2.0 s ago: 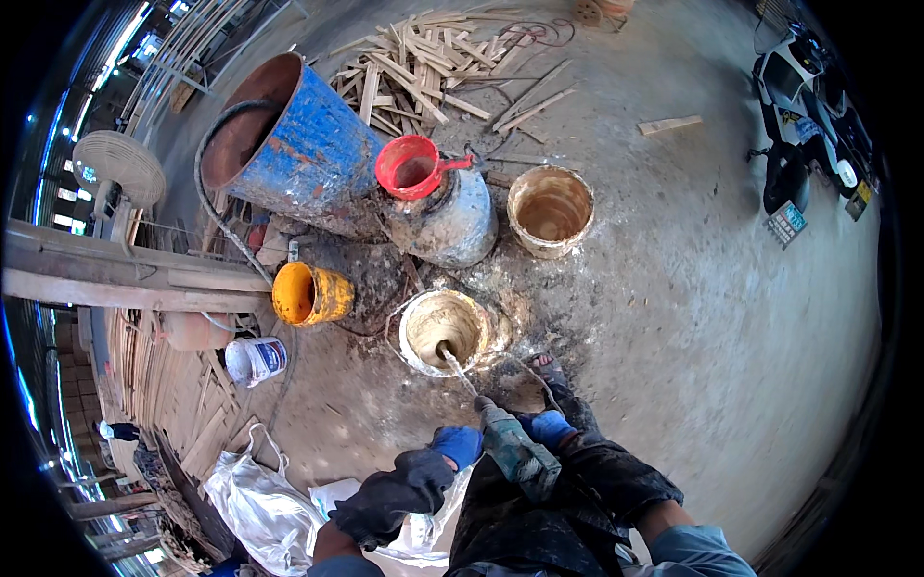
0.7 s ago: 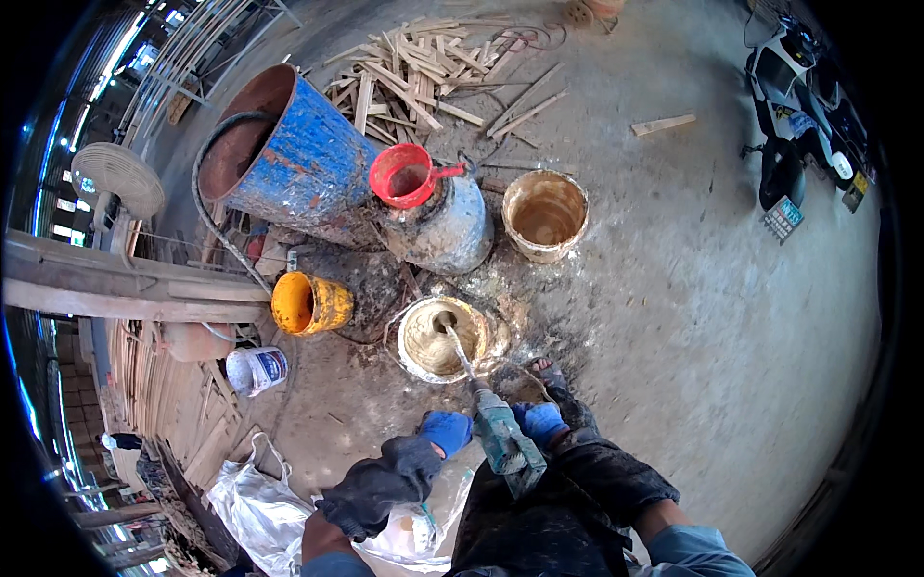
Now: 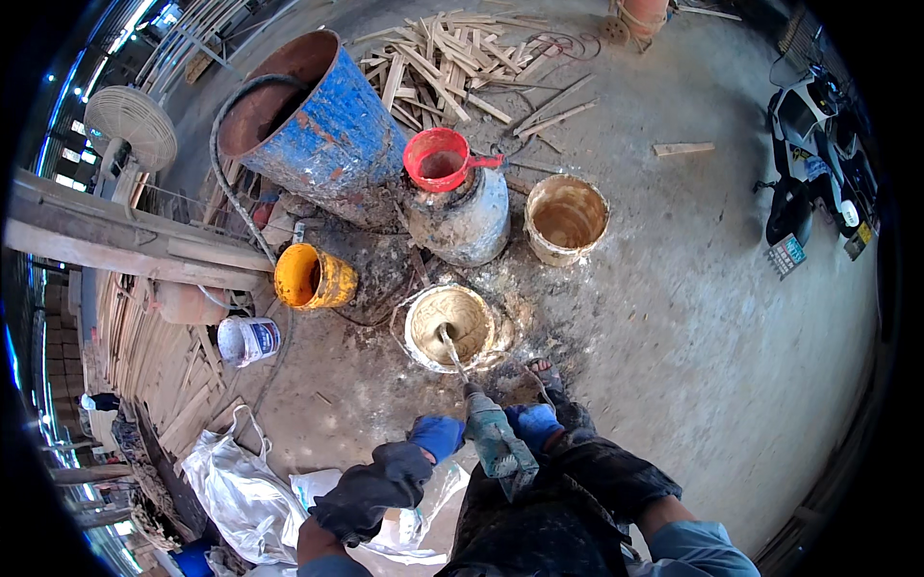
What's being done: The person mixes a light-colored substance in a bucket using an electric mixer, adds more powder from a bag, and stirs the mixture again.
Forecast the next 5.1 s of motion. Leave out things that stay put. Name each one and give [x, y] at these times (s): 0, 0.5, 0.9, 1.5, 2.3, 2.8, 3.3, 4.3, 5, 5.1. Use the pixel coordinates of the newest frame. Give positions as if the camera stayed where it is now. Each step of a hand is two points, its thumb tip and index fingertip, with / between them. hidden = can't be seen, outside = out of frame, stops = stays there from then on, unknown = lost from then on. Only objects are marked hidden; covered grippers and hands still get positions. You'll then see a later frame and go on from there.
teal electric mixer with long shaft: [494, 434] [494, 423] [506, 427] [489, 441] [489, 428] [496, 420] [509, 423] [498, 438] [517, 439] [519, 443]
left hand: [460, 439]/[455, 433] [468, 434]/[460, 429] [477, 435]/[471, 430] [458, 450]/[454, 445] [456, 430]/[449, 425] [463, 427]/[457, 422] [486, 432]/[478, 431] [478, 456]/[472, 455] [501, 452]/[496, 451] [503, 456]/[500, 454]
right hand: [507, 426]/[506, 418] [509, 408]/[511, 404] [521, 411]/[523, 407] [505, 435]/[506, 426] [505, 412]/[503, 405] [514, 403]/[518, 400] [524, 395]/[524, 390] [513, 419]/[515, 411] [526, 416]/[529, 414] [530, 421]/[534, 418]

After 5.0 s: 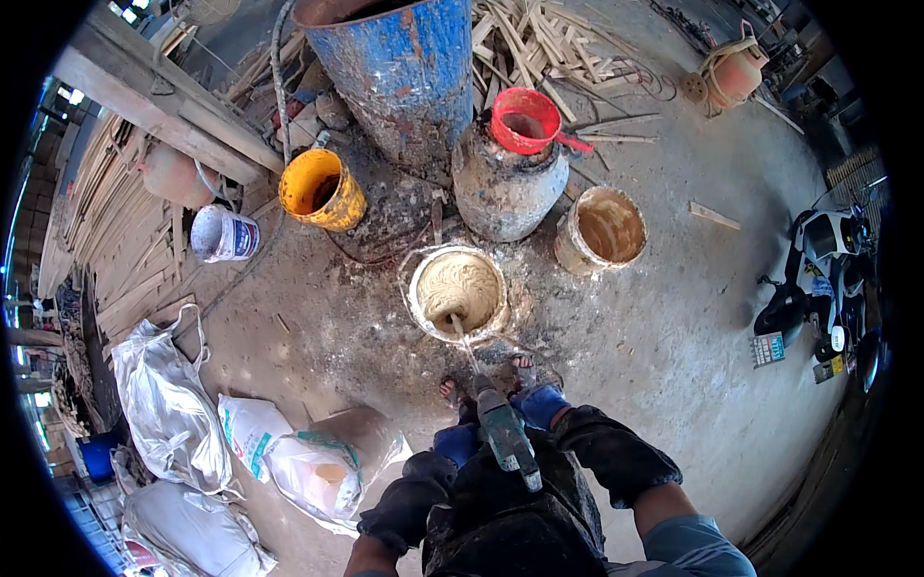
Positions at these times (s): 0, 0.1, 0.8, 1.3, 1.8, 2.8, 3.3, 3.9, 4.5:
teal electric mixer with long shaft: [502, 430] [504, 435] [528, 455] [545, 435] [554, 416] [514, 465] [492, 429] [489, 410] [488, 412]
left hand: [483, 439]/[476, 437] [487, 444]/[481, 441] [502, 469]/[503, 466] [532, 463]/[525, 457] [545, 449]/[539, 444] [487, 478]/[470, 471] [468, 427]/[454, 421] stops
right hand: [519, 409]/[521, 407] [522, 414]/[525, 412] [548, 442]/[551, 438] [563, 414]/[564, 408] [575, 395]/[569, 386] [537, 462]/[523, 445] [509, 415]/[506, 405] [500, 392]/[503, 388] [504, 398]/[505, 391]

